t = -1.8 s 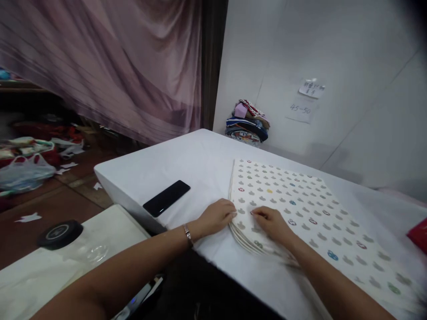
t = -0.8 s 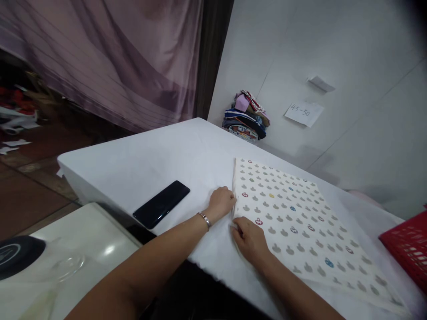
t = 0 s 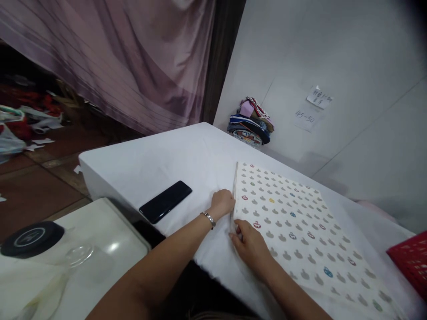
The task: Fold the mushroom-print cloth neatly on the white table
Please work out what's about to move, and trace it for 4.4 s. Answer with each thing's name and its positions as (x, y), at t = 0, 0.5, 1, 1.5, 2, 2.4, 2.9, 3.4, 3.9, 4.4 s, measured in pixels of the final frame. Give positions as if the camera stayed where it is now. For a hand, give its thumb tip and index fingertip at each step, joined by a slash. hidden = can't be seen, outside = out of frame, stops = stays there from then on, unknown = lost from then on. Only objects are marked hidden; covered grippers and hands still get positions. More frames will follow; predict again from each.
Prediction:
cream mushroom-print cloth: (298, 221) (298, 221) (299, 221) (300, 223) (300, 223) (300, 223) (301, 223) (297, 222) (295, 220) (286, 213)
left hand: (231, 201)/(232, 204) (231, 200)/(230, 204) (233, 202)/(231, 205) (230, 210)/(230, 216) (233, 211)/(231, 214) (229, 211)/(229, 213) (229, 209)/(229, 213) (235, 210)/(231, 211) (237, 194)/(233, 192) (239, 209)/(242, 206)
right hand: (234, 234)/(232, 225) (234, 236)/(233, 228) (242, 231)/(240, 227) (244, 230)/(244, 226) (244, 229)/(245, 225) (241, 229)/(241, 223) (239, 229)/(231, 227) (234, 243)/(227, 240) (232, 252)/(228, 250) (250, 179)/(248, 184)

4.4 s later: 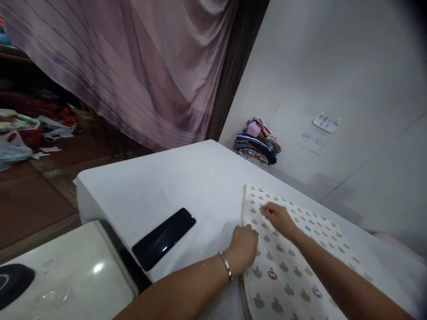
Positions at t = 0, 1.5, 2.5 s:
cream mushroom-print cloth: (310, 260) (307, 243) (319, 265)
left hand: (251, 247)/(253, 242) (249, 246)/(253, 242) (236, 216)/(237, 219)

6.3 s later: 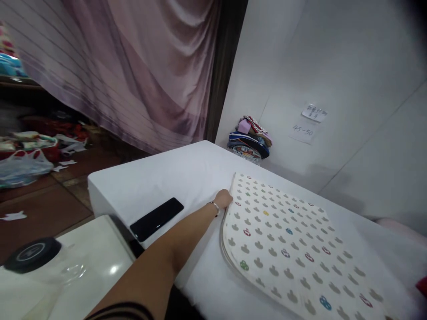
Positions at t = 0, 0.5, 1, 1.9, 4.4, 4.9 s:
cream mushroom-print cloth: (295, 238) (292, 238) (289, 236) (288, 235) (276, 222) (279, 221)
left hand: (235, 201)/(231, 200) (232, 209)/(229, 203) (229, 209)/(227, 206) stops

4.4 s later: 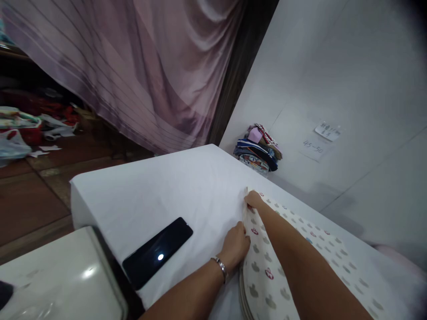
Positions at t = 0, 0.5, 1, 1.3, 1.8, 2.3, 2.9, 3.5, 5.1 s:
cream mushroom-print cloth: (310, 265) (307, 259) (304, 258) (305, 259) (316, 275) (327, 288) (327, 292) (322, 284) (330, 301)
left hand: (245, 238)/(245, 234) (245, 240)/(245, 235) (245, 239)/(246, 236) (245, 239)/(245, 234) (244, 236)/(244, 233) (245, 236)/(244, 232) (244, 236)/(243, 230) (249, 227)/(243, 225) (255, 232)/(248, 229)

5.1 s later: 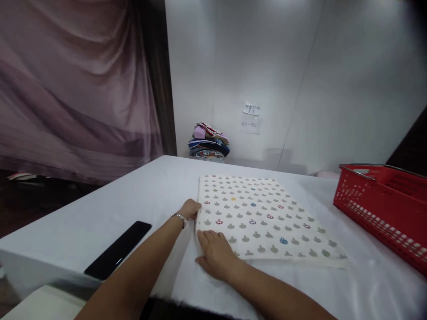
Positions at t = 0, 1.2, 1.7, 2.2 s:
left hand: (207, 204)/(203, 205) (205, 202)/(203, 204) (205, 191)/(202, 191) (203, 176)/(203, 178)
right hand: (197, 259)/(198, 231) (204, 249)/(193, 240) (211, 247)/(196, 230) (209, 251)/(197, 228)

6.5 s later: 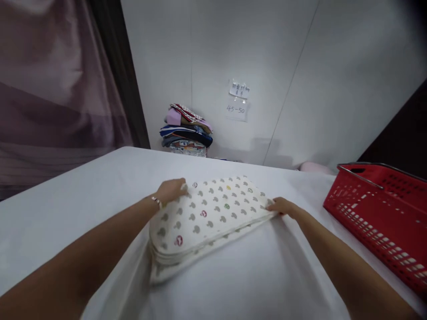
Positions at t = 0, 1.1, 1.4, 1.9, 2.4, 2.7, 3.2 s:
cream mushroom-print cloth: (215, 216) (227, 221) (222, 221) stops
left hand: (188, 195)/(186, 190) (177, 251)/(179, 238) (187, 255)/(192, 243) (202, 250)/(204, 246) (204, 247)/(206, 247) (202, 244)/(202, 251) (201, 250)/(203, 251)

